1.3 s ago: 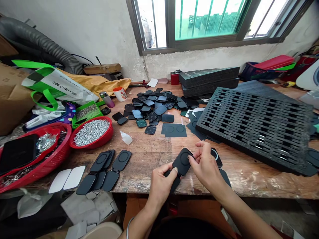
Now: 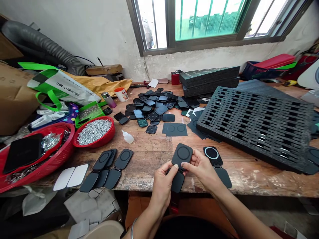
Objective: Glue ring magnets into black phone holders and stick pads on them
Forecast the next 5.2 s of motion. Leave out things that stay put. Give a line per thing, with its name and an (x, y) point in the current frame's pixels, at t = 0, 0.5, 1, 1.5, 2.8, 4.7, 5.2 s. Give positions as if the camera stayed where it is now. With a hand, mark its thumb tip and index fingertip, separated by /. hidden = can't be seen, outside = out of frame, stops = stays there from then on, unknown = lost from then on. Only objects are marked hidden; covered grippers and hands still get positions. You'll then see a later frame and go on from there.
black folding phone holder: (180, 166) (179, 166) (176, 168) (153, 187) (120, 170) hidden hidden
left hand: (179, 165)/(181, 161) (177, 165)/(180, 162) (179, 169)/(178, 163) (151, 183)/(154, 185) (116, 172)/(115, 169) (97, 180)/(97, 177) (160, 119)/(164, 108)
right hand: (183, 162)/(184, 154) (192, 146)/(185, 154) (186, 152)/(185, 158) (161, 166)/(166, 174) (122, 163)/(129, 152) (186, 184)/(181, 181) unknown

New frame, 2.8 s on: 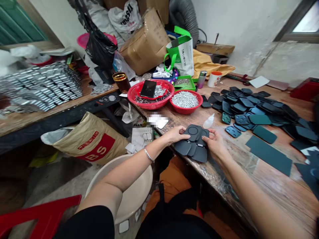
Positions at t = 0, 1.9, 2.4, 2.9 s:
left hand: (191, 137)/(189, 134) (185, 133)/(183, 130) (251, 122)/(268, 113) (268, 120)/(268, 114)
right hand: (199, 135)/(206, 131) (275, 217)/(267, 207) unknown

